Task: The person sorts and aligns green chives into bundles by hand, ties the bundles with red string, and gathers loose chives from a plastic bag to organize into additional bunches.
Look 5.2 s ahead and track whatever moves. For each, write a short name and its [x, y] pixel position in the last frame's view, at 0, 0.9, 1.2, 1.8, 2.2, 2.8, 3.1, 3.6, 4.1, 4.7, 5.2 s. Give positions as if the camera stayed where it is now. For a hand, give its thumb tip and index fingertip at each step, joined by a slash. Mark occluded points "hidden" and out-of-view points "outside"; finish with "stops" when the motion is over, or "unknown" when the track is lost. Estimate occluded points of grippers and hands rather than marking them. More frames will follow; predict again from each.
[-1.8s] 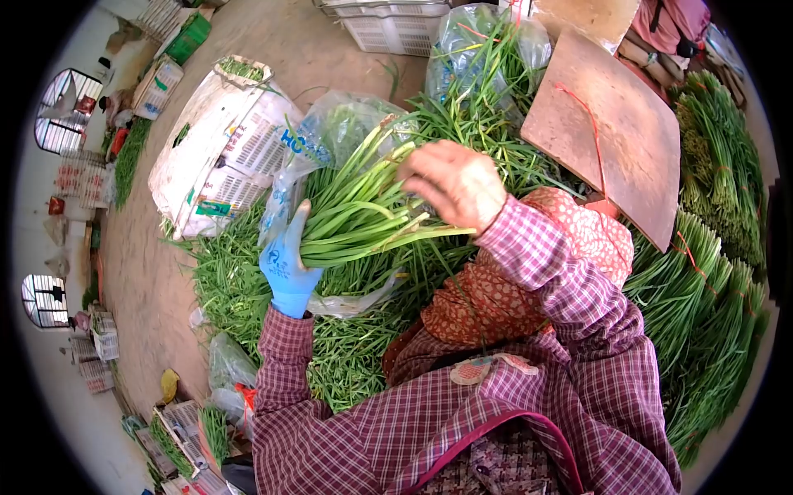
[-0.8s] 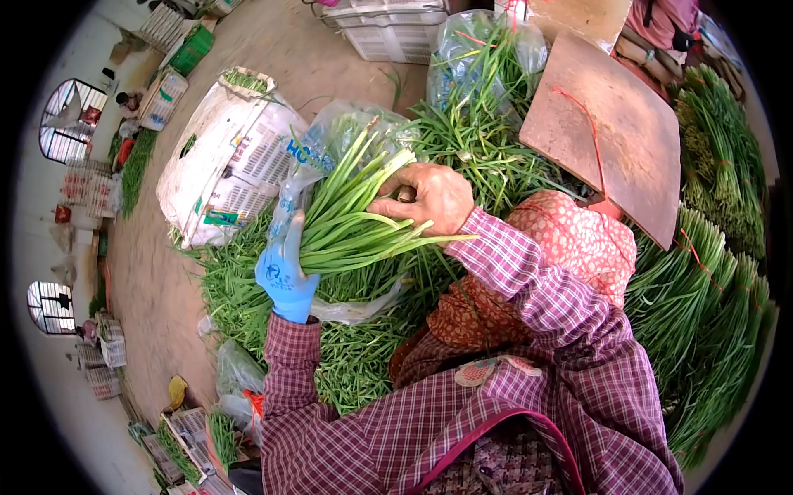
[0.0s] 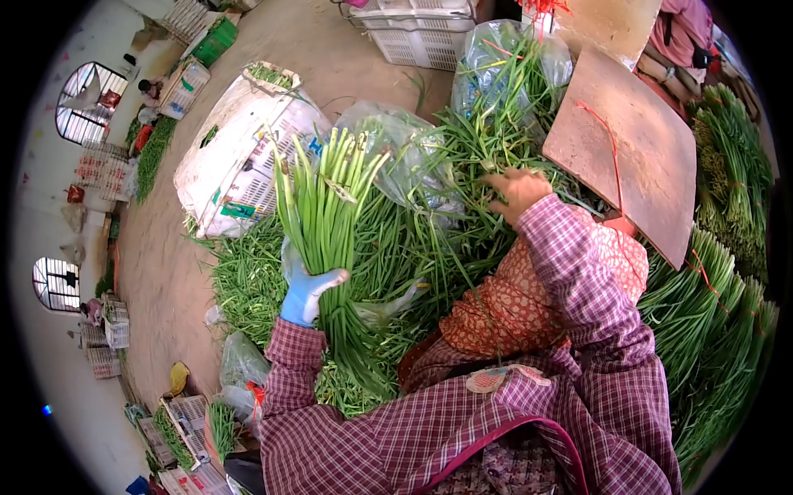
bunch of green chives: [327, 247] [362, 254] [381, 257] [383, 274] [374, 278] [391, 287] [405, 281] [417, 279] [421, 289] [415, 287] [401, 287]
left hand: [339, 270]/[327, 242] [368, 286]/[373, 266] [383, 296]/[392, 279] [383, 309]/[390, 312] [376, 313]/[386, 313] [393, 321]/[404, 318] [411, 311]/[411, 295] [427, 317]/[417, 294] [426, 326]/[418, 302] [409, 321]/[403, 299] [398, 324]/[396, 296]
right hand: [488, 189]/[491, 177] [478, 181]/[483, 158] [412, 194]/[423, 142] [455, 191]/[463, 179] [495, 153]/[504, 136] [516, 147]/[510, 151] [445, 163]/[457, 144] [399, 234]/[431, 185] [472, 133]/[473, 152] [441, 251]/[444, 239] [516, 150]/[523, 147]

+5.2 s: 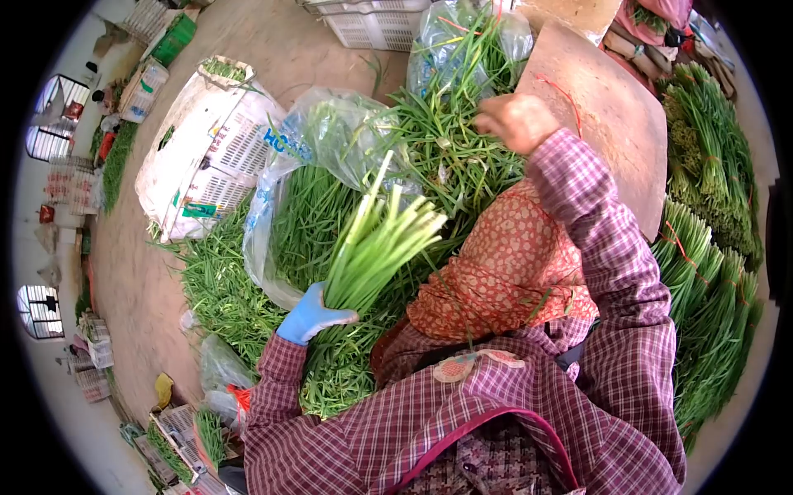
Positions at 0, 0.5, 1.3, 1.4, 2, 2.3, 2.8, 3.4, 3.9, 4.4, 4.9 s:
bunch of green chives: [359, 275] [353, 203] [422, 195] [402, 227] [402, 241] [416, 224] [424, 227] [425, 225] [321, 135] [376, 188] [275, 145]
left hand: [359, 313]/[356, 284] [371, 219]/[369, 197] [275, 191]/[355, 109] [265, 188]/[359, 105] [306, 166]/[352, 110] [342, 158]/[365, 129] [393, 165]/[421, 147] [382, 134]/[412, 135] outside [297, 75]/[311, 63] [139, 74]/[142, 81]
right hand: [470, 125]/[479, 122] [365, 216]/[391, 159] [432, 199]/[382, 202] [409, 245]/[380, 226] [357, 159]/[396, 143] [359, 128]/[388, 107] [302, 110]/[301, 65] [312, 125]/[327, 73] [318, 92]/[323, 18] [373, 145]/[371, 162] [426, 165]/[429, 105]

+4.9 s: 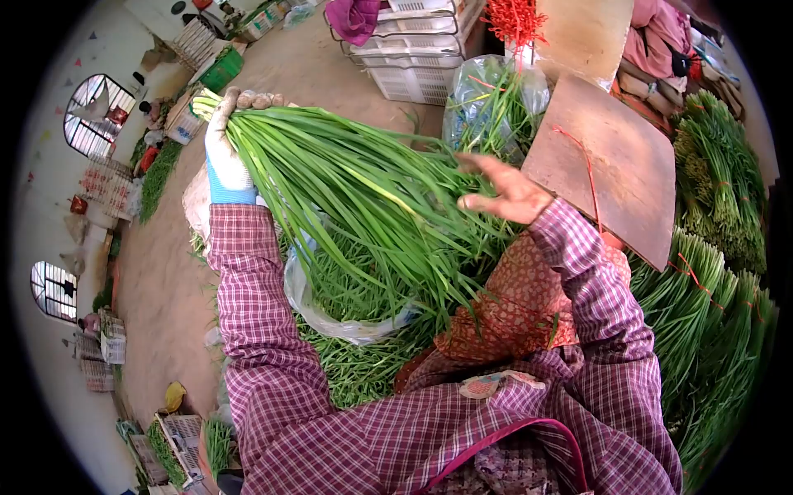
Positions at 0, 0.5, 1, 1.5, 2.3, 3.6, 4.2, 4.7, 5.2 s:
bunch of green chives: [341, 176] [340, 174] [331, 183] [327, 185] [336, 150] [295, 163] [304, 180] [316, 187] [331, 180]
left hand: [233, 96]/[235, 102] [251, 93]/[255, 93] [296, 100]/[289, 92] [278, 94]/[277, 92] [275, 62]/[279, 58] [169, 104]/[178, 101] [247, 109]/[253, 103] [265, 105]/[269, 103] [300, 88]/[298, 86]
right hand: [458, 201]/[462, 154] [392, 192]/[402, 177] [452, 167]/[448, 164] [499, 184]/[503, 177] [339, 212]/[356, 184] [366, 165]/[369, 156] [412, 158]/[417, 157] [435, 167]/[442, 153] [370, 147]/[383, 130]

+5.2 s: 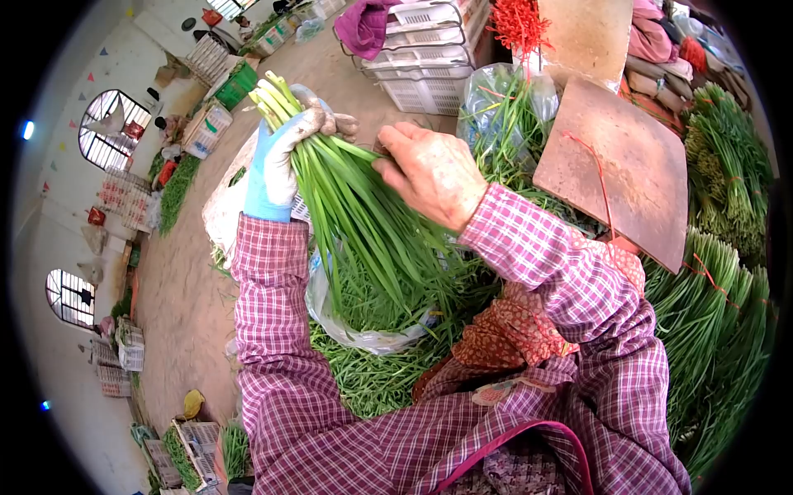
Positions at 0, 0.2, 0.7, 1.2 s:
bunch of green chives: [347, 198] [350, 200] [359, 201] [367, 201]
left hand: [313, 112]/[311, 109] [329, 117]/[326, 106] [346, 110]/[343, 98] [362, 111]/[359, 102]
right hand: [382, 165]/[394, 149] [394, 160]/[409, 146] [388, 163]/[405, 148] [398, 151]/[419, 142]

